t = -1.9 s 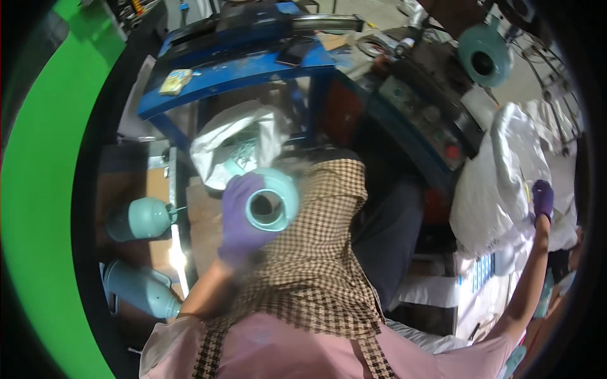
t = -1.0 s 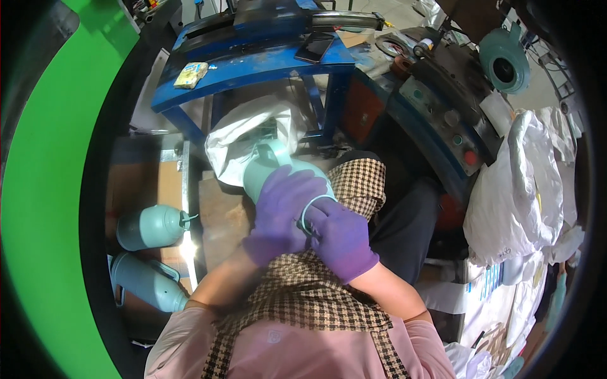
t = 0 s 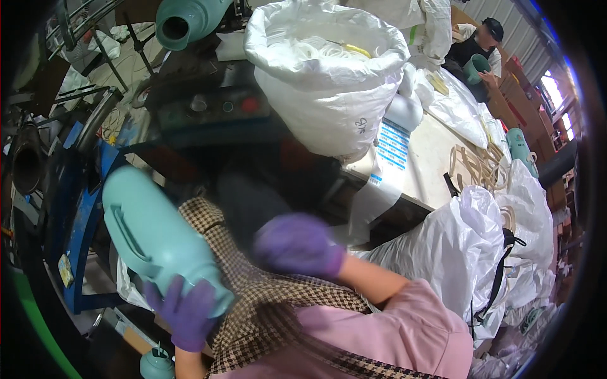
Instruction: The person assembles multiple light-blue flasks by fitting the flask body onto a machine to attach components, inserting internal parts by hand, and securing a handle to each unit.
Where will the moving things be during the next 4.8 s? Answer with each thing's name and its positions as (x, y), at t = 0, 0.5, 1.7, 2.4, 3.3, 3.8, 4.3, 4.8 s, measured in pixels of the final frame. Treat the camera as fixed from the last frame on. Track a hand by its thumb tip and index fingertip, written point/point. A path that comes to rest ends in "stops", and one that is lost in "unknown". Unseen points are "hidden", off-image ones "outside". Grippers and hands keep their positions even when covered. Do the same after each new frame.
light-blue flask body: (161, 239) (207, 225) (134, 281) (15, 171) (8, 192) stops
light-blue flask body: (190, 19) (190, 19) (190, 19) (190, 19) (174, 5) (141, 231) (211, 241) (199, 252)
left hand: (218, 296)/(209, 286) (248, 309)/(257, 300) (228, 325)/(172, 291) (45, 188)/(29, 165) (163, 52)/(157, 27) (57, 188)/(50, 171) (158, 170)/(159, 164) (139, 163)/(167, 174)
right hand: (278, 248)/(268, 239) (375, 179)/(381, 175) (191, 155)/(197, 133) (171, 216)/(164, 206) (177, 204)/(170, 196) (437, 99)/(444, 90) (465, 180)/(472, 174) (427, 124)/(418, 150)

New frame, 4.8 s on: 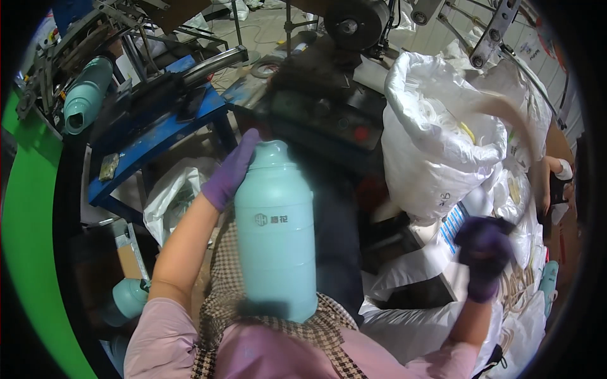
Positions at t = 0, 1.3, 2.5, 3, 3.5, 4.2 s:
light-blue flask body: (87, 93) (87, 93) (134, 122) (353, 16) (351, 24) (351, 24)
light-blue flask body: (275, 232) (282, 233) (539, 210) (531, 194) stops
light-blue flask body: (129, 347) (129, 347) (129, 347) (129, 347) (129, 347) (145, 358)
beige arched handle: (517, 123) (262, 158) (551, 228) (549, 207) stops
left hand: (255, 130)/(271, 152) (241, 199)/(260, 180) (111, 195)/(100, 171) (352, 39)/(326, 22) (227, 192)/(235, 182) (187, 365)/(193, 364)
right hand: (497, 219)/(480, 237) (324, 193)/(309, 165) (523, 216)/(527, 211) (341, 217)/(341, 212) (351, 209)/(348, 202) (347, 203)/(343, 193)

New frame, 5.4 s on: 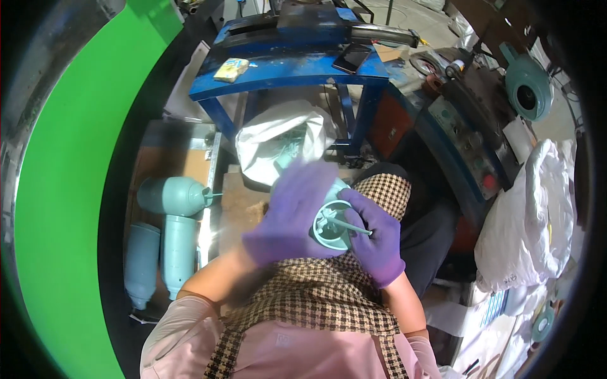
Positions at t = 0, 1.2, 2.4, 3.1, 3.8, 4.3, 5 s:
light-blue flask body: (318, 204) (312, 130) (325, 183) (327, 184) (321, 164) (390, 189) (414, 211)
left hand: (339, 242)/(347, 189) (279, 145)/(268, 111) (325, 221)/(317, 184) (330, 219)/(327, 179) (345, 216)/(363, 192) (360, 220)/(373, 198) (347, 259)/(366, 276)
right hand: (343, 221)/(347, 196) (519, 245)/(527, 234) (572, 231)/(573, 226) (368, 241)/(377, 233) (342, 231)/(341, 220) (353, 246)/(354, 233) (482, 304)/(483, 305)

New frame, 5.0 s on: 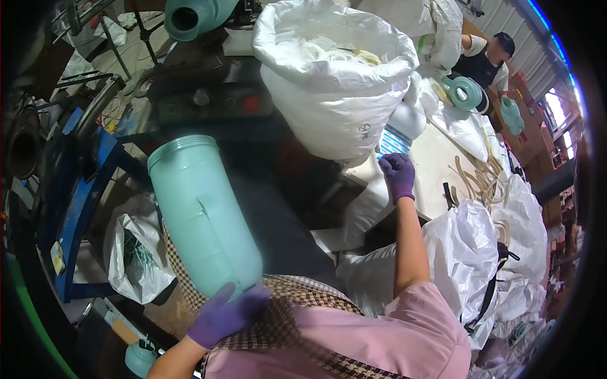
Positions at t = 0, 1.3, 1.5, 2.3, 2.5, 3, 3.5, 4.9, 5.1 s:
light-blue flask body: (199, 14) (199, 14) (199, 14) (199, 14) (199, 14) (163, 42) (197, 255) (156, 254) (142, 266)
light-blue flask body: (204, 218) (123, 255) (48, 244) (15, 149) (16, 208) stops
left hand: (228, 289)/(256, 281) (157, 311)/(132, 291) (78, 300)/(58, 293) (55, 151)/(54, 115) (155, 81)/(159, 36) (149, 100)/(148, 64) (127, 187)/(138, 178) (121, 204)/(131, 177) (126, 200)/(130, 183)
right hand: (383, 162)/(386, 161) (160, 163)/(171, 127) (177, 183)/(176, 163) (164, 194)/(160, 186) (170, 188)/(166, 182) (349, 147)/(342, 138) (451, 180)/(459, 167) (186, 141)/(185, 122) (195, 158)/(191, 112)

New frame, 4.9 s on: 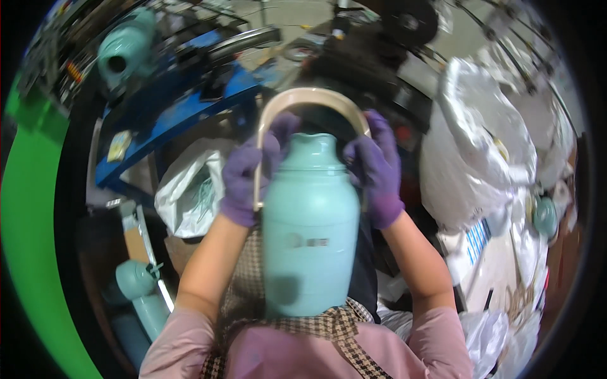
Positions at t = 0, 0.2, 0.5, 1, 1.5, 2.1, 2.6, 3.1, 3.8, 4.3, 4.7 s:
light-blue flask body: (310, 230) (331, 233) (335, 234) (332, 232) (525, 238) (547, 230) stops
light-blue flask body: (126, 49) (126, 49) (126, 49) (126, 49) (141, 21) (345, 47) (426, 12) (421, 17) (414, 22) stops
light-blue flask body: (135, 279) (135, 279) (135, 279) (135, 279) (135, 279) (135, 279) (135, 279) (135, 279) (129, 283) (182, 257) (211, 243)
beige arched handle: (311, 96) (134, 143) (210, 118) (203, 373) (527, 279) hidden hidden hidden hidden hidden hidden
left hand: (266, 148)/(294, 131) (274, 148)/(294, 138) (286, 164)/(310, 159) (278, 213)/(312, 193) (151, 53)/(156, 19) (259, 121)/(258, 91) (414, 27)/(400, 28) (186, 263)/(188, 263) (156, 275)/(154, 258) (211, 275)/(177, 237) (257, 266)/(234, 216)
right hand: (363, 136)/(363, 116) (378, 161)/(385, 116) (392, 172)/(407, 129) (364, 149)/(350, 140) (496, 270)/(506, 270) (423, 201)/(446, 184) (341, 208)/(343, 187) (372, 202)/(369, 189) (358, 205)/(353, 191) (282, 249)/(274, 220) (256, 243)/(243, 228)

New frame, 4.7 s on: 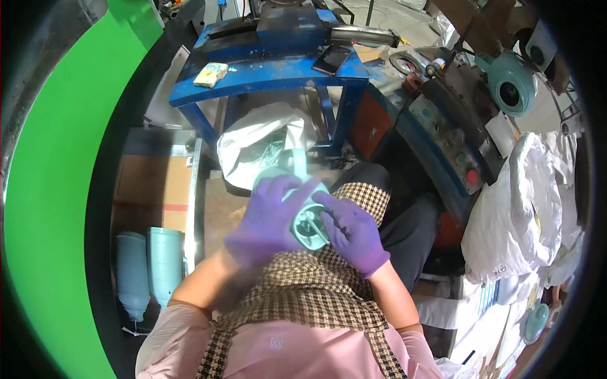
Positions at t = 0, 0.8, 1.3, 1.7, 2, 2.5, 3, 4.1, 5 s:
light-blue flask body: (292, 199) (312, 215) (281, 126) (315, 186) (317, 199) (295, 184) (354, 190) (399, 217) (399, 214)
left hand: (314, 238)/(317, 183) (326, 235)/(321, 209) (249, 141)/(225, 108) (290, 212)/(276, 171) (316, 222)/(305, 181) (323, 224)/(333, 193) (350, 240)/(359, 214) (315, 269)/(339, 277) (333, 284)/(358, 294)
right hand: (325, 216)/(320, 198) (304, 249)/(304, 231) (530, 218)/(534, 211) (548, 219)/(551, 218) (443, 237)/(449, 225) (326, 236)/(321, 223) (345, 254)/(337, 242) (472, 304)/(475, 303) (435, 186)/(440, 181)

